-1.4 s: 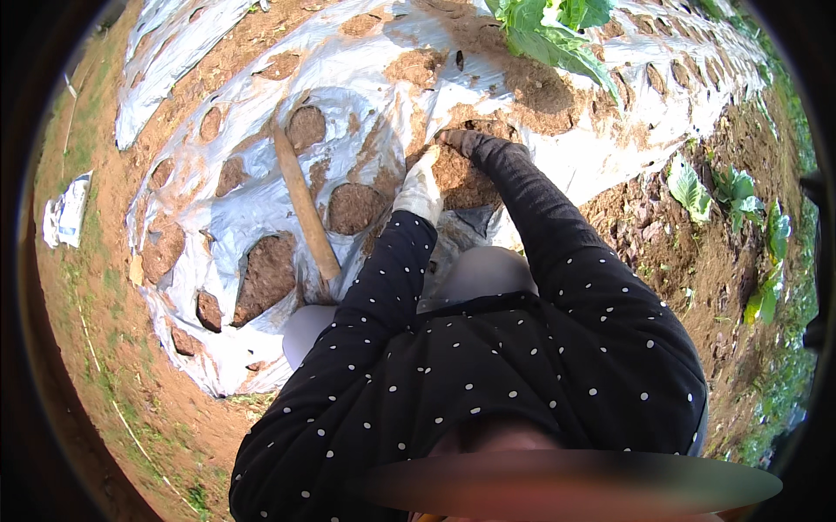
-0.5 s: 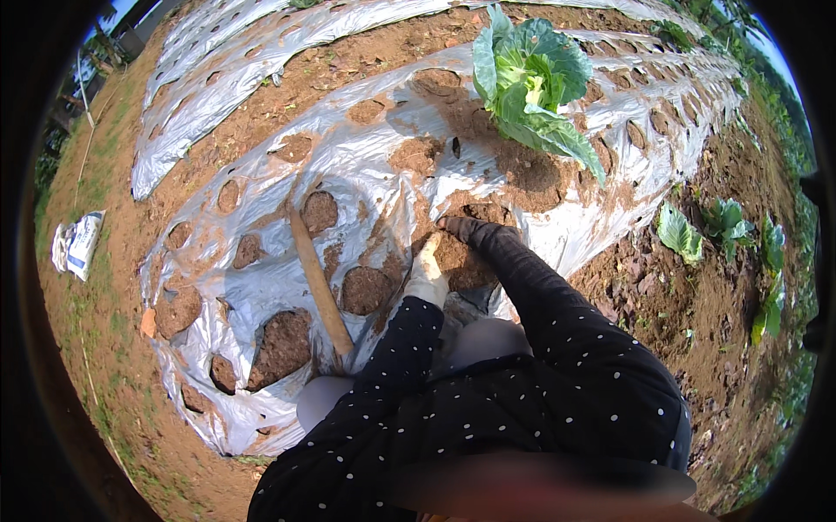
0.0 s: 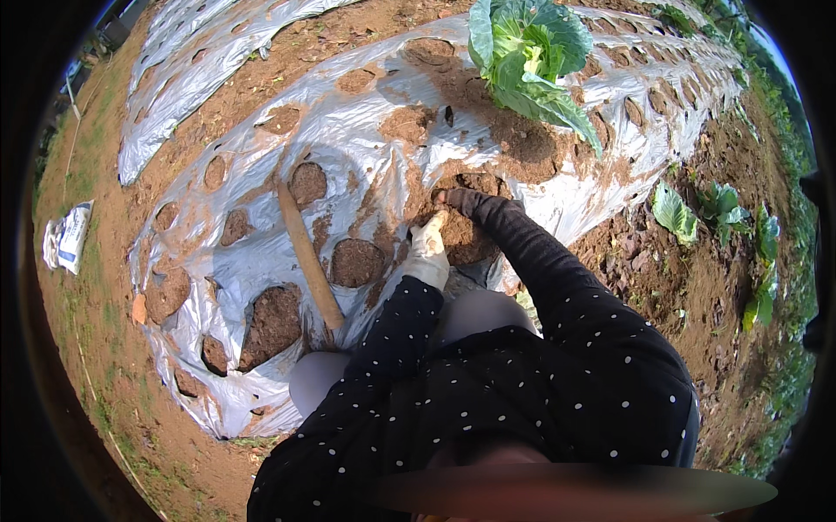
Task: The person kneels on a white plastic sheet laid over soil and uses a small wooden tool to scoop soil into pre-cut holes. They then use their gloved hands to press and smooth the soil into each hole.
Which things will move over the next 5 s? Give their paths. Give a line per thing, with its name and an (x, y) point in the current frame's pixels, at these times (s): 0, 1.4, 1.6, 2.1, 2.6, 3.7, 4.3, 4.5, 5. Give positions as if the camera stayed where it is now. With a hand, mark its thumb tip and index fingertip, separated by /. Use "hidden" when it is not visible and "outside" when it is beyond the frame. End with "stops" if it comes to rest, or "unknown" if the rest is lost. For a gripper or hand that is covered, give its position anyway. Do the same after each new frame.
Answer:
left hand: (444, 213)/(429, 211) (430, 221)/(434, 213) (428, 218)/(432, 211) (440, 215)/(442, 192) (428, 210)/(428, 208) (431, 229)/(427, 198) (433, 219)/(426, 211) (436, 214)/(424, 205) (442, 210)/(425, 205)
right hand: (439, 202)/(435, 199) (432, 203)/(434, 189) (425, 200)/(435, 190) (437, 192)/(440, 184) (499, 160)/(512, 153) (443, 214)/(454, 203) (450, 192)/(466, 188) (462, 188)/(471, 183) (456, 211)/(462, 194)

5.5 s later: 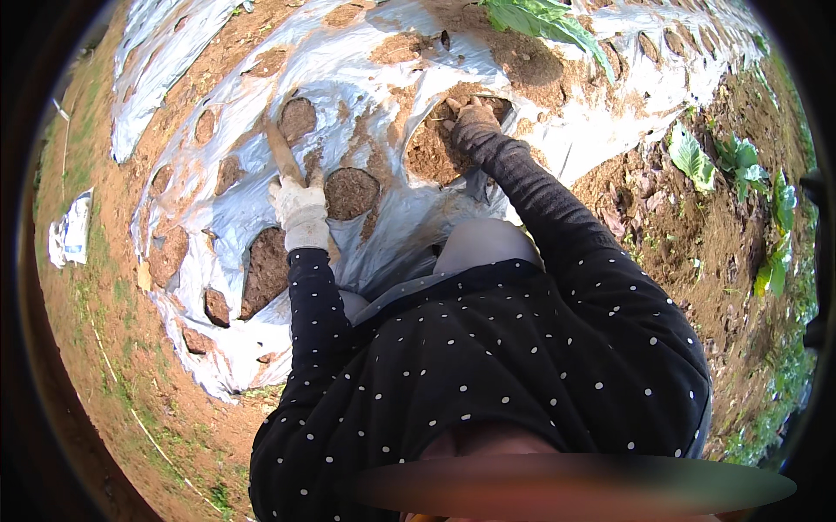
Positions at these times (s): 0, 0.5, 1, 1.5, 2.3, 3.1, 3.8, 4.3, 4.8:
pointed wooden stick: (299, 196) (302, 195) (301, 192) (300, 192) (374, 104) (571, 118) (550, 147) (514, 178) (502, 165)
left hand: (323, 172)/(291, 169) (317, 190)/(285, 187) (319, 187)/(285, 186) (312, 182)/(287, 190) (394, 107)/(388, 109) (478, 190)/(469, 167) (465, 202)/(465, 184) (464, 201)/(466, 184) (459, 205)/(462, 190)
right hand: (444, 127)/(446, 106) (422, 157)/(416, 134) (434, 109)/(441, 106) (406, 152)/(406, 144) (440, 153)/(435, 106) (557, 154)/(573, 138) (586, 158)/(568, 138) (522, 191)/(519, 184) (519, 168)/(524, 161)

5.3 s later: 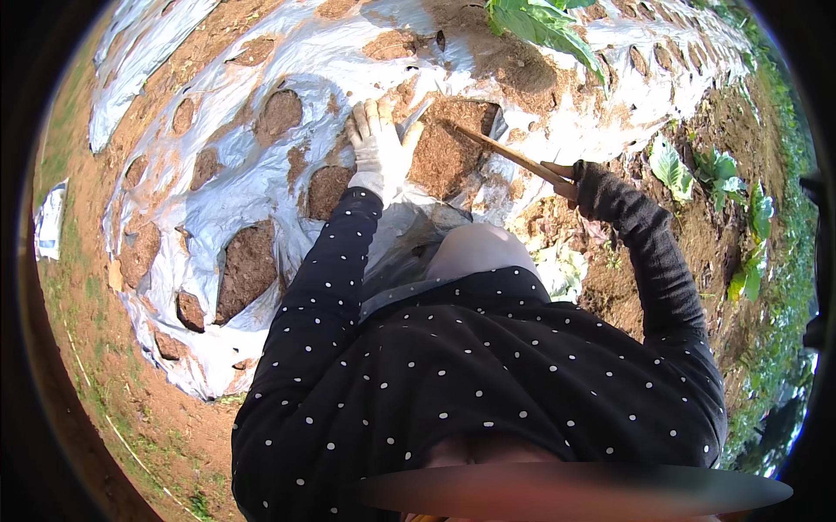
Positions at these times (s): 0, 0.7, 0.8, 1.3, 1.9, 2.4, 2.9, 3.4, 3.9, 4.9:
pointed wooden stick: (516, 158) (485, 160) (498, 164) (472, 168) (484, 170) (353, 218) (352, 234) (352, 234) (350, 232) (209, 267)
left hand: (417, 129)/(387, 104) (399, 141)/(393, 124) (403, 135)/(390, 124) (400, 111)/(392, 107) (405, 141)/(390, 130) (331, 189)/(335, 195) (332, 204)/(335, 211) (330, 203)/(332, 211) (332, 203)/(336, 210) (164, 233)/(175, 241)
right hand: (553, 190)/(540, 168) (509, 196)/(502, 170) (522, 207)/(517, 179) (506, 201)/(503, 182) (523, 218)/(516, 190) (414, 139)/(419, 127) (419, 130)/(427, 120) (422, 135)/(424, 110) (431, 146)/(439, 112) (410, 211)/(406, 175)

